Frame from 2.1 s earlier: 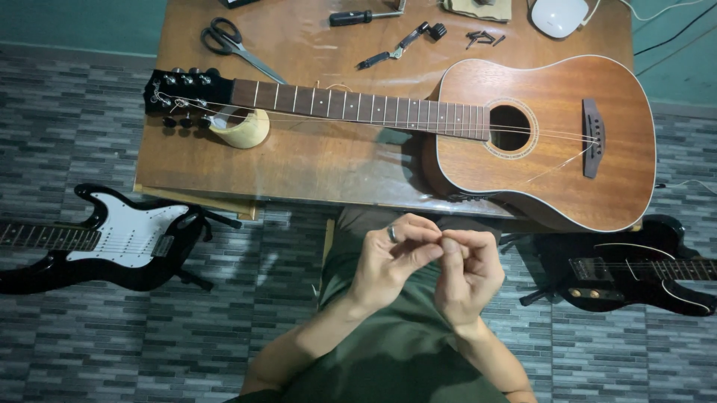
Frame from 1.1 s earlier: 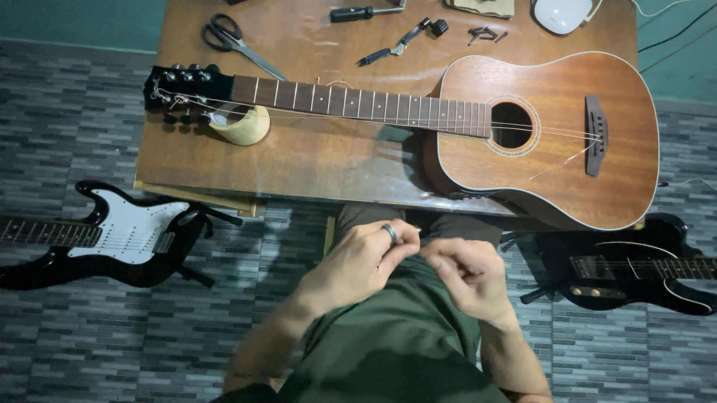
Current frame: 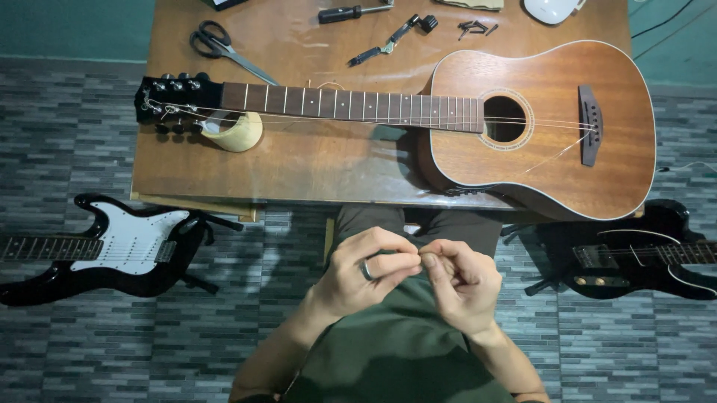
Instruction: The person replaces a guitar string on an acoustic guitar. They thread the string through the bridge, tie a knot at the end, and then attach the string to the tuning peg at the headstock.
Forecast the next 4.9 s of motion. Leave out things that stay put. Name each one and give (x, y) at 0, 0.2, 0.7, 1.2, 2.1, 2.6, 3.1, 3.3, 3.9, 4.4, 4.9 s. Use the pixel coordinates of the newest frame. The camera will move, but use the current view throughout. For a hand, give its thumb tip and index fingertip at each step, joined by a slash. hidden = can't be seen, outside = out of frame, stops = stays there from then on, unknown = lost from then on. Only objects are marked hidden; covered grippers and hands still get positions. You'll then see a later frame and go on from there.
thin metal guitar string: (421, 257) (427, 253) (432, 261) (430, 261) (437, 271) (440, 281) (445, 286) (446, 289) (450, 290) (450, 292) (453, 295)
left hand: (418, 266)/(415, 258) (412, 257)/(423, 256) (426, 267)/(428, 265) (424, 263)/(426, 260) (430, 276)/(428, 272) (439, 286)/(437, 274) (439, 285)/(436, 280) (440, 288)/(437, 285) (444, 290)/(441, 287) (441, 299)/(443, 295) (452, 310)/(449, 288)
right hand: (429, 256)/(424, 256) (433, 255)/(428, 253) (439, 263)/(436, 256) (435, 266)/(433, 269) (448, 271)/(446, 271) (457, 280)/(453, 279) (452, 291)/(459, 287) (454, 292)/(465, 290) (458, 290)/(463, 287) (461, 289)/(467, 288) (464, 298)/(483, 297)

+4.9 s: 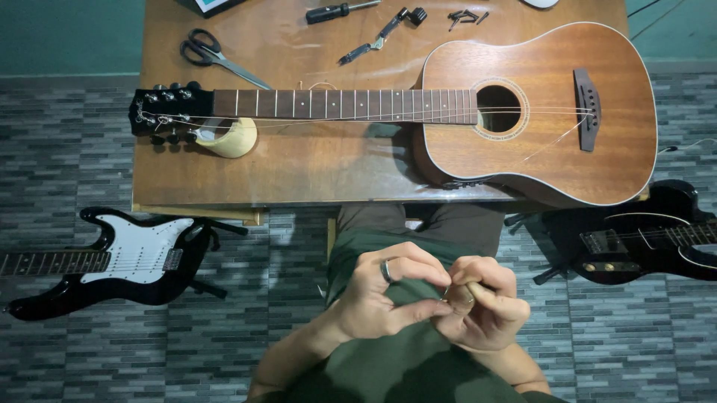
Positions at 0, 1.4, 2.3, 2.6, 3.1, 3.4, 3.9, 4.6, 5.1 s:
thin metal guitar string: (448, 290) (450, 285) (450, 287) (450, 285) (451, 286) (452, 283) (446, 278) (429, 264) (435, 256)
left hand: (447, 305)/(443, 283) (441, 287)/(441, 287) (443, 288)/(439, 284) (436, 294)/(443, 291) (443, 289)/(430, 298) (448, 292)/(436, 286) (442, 285)/(435, 286) (422, 270)/(407, 269) (434, 279)/(436, 245)
right hand: (460, 292)/(478, 291) (466, 283)/(476, 286) (459, 289)/(471, 289) (460, 282)/(473, 286) (451, 290)/(467, 291) (458, 285)/(471, 288) (457, 277)/(478, 271) (439, 259)/(443, 253) (435, 255)/(445, 257)

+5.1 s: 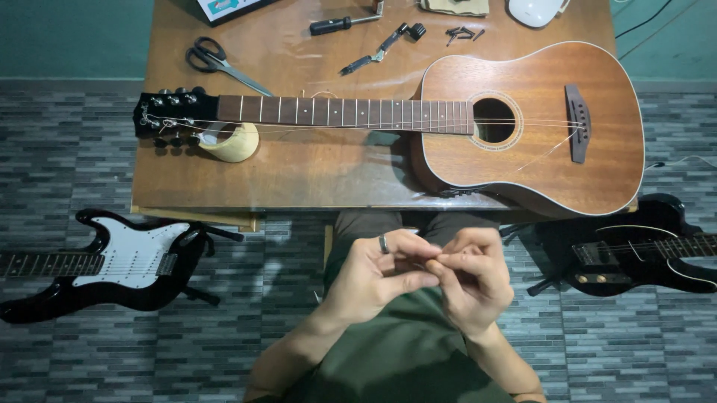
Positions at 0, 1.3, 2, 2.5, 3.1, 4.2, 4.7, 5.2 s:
thin metal guitar string: (435, 260) (420, 258) (446, 274) (453, 262) (445, 265) (436, 241) (426, 213) (392, 234)
left hand: (433, 282)/(435, 250) (418, 254)/(390, 267) (438, 273)/(447, 235) (444, 260)/(449, 255) (435, 263)/(436, 260) (428, 234)/(432, 240) (395, 197)/(419, 215) (366, 182)/(369, 217)
right hand: (434, 259)/(444, 260) (426, 261)/(425, 264) (457, 270)/(453, 274) (460, 274)/(458, 273) (460, 266)/(457, 267) (438, 253)/(434, 263) (451, 213)/(434, 206) (410, 255)/(404, 244)

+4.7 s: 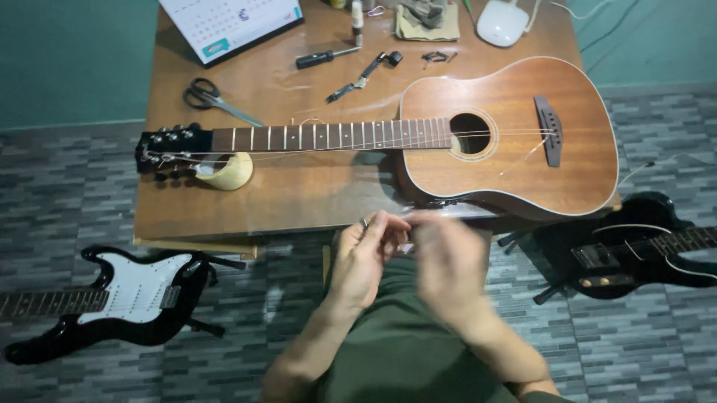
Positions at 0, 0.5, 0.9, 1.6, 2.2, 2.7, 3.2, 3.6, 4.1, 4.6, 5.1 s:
thin metal guitar string: (409, 225) (379, 247) (390, 224) (416, 234) (426, 236) (416, 238) (409, 227) (409, 221) (414, 227) (417, 236) (414, 228)
left hand: (379, 212)/(403, 228) (351, 199)/(355, 232) (382, 217)/(425, 240) (415, 232)/(433, 228) (417, 239)/(420, 238) (408, 238)/(411, 239) (403, 231)/(407, 229) (402, 223)/(409, 220) (409, 228)/(411, 224) (408, 235)/(408, 237) (414, 234)/(411, 233)
right hand: (431, 223)/(414, 217) (399, 267)/(392, 256) (400, 242)/(394, 223) (417, 241)/(414, 240) (428, 219)/(434, 224) (428, 239)/(423, 232) (411, 235)/(411, 230) (412, 226)/(412, 221) (415, 226)/(416, 219) (426, 244)/(418, 242) (417, 235)/(414, 228)

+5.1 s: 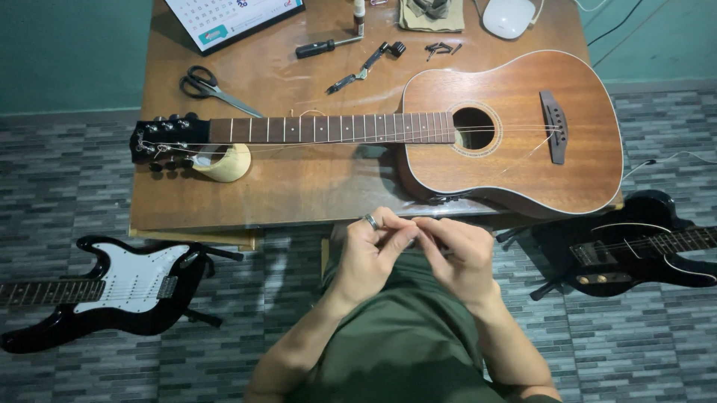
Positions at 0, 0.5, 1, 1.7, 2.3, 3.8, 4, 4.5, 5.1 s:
thin metal guitar string: (414, 224) (412, 224) (415, 227) (412, 220) (407, 222) (404, 222) (394, 227) (397, 211) (396, 209)
left hand: (414, 230)/(411, 229) (404, 227)/(407, 231) (407, 228)/(407, 227) (406, 223)/(408, 225) (400, 226)/(407, 227) (371, 189)/(381, 194) (352, 180)/(361, 183) (375, 195)/(385, 201) (378, 197)/(385, 203)
right hand: (417, 231)/(414, 223) (426, 225)/(415, 218) (429, 227)/(426, 223) (423, 219)/(423, 222) (407, 226)/(409, 221) (426, 231)/(420, 226) (434, 232)/(432, 235) (423, 215)/(406, 204) (424, 212)/(441, 175)

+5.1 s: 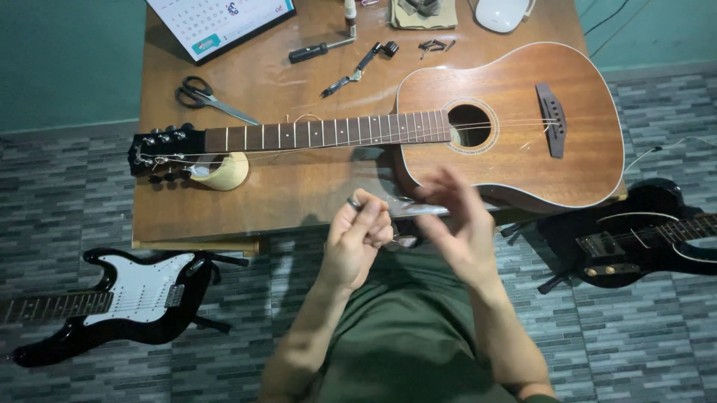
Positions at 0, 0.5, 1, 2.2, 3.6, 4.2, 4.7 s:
thin metal guitar string: (392, 213) (407, 206) (397, 201) (400, 204) (409, 195) (410, 202) (412, 201)
left hand: (373, 202)/(382, 208) (396, 208)/(410, 220) (384, 206)/(396, 193) (386, 202)/(398, 216) (398, 189)/(400, 208) (407, 202)/(408, 223) (403, 200)/(408, 215)
right hand: (420, 215)/(436, 177) (420, 196)/(413, 201) (406, 205)/(399, 189) (431, 206)/(426, 180) (422, 200)/(422, 181) (412, 207)/(410, 198) (422, 196)/(420, 190)

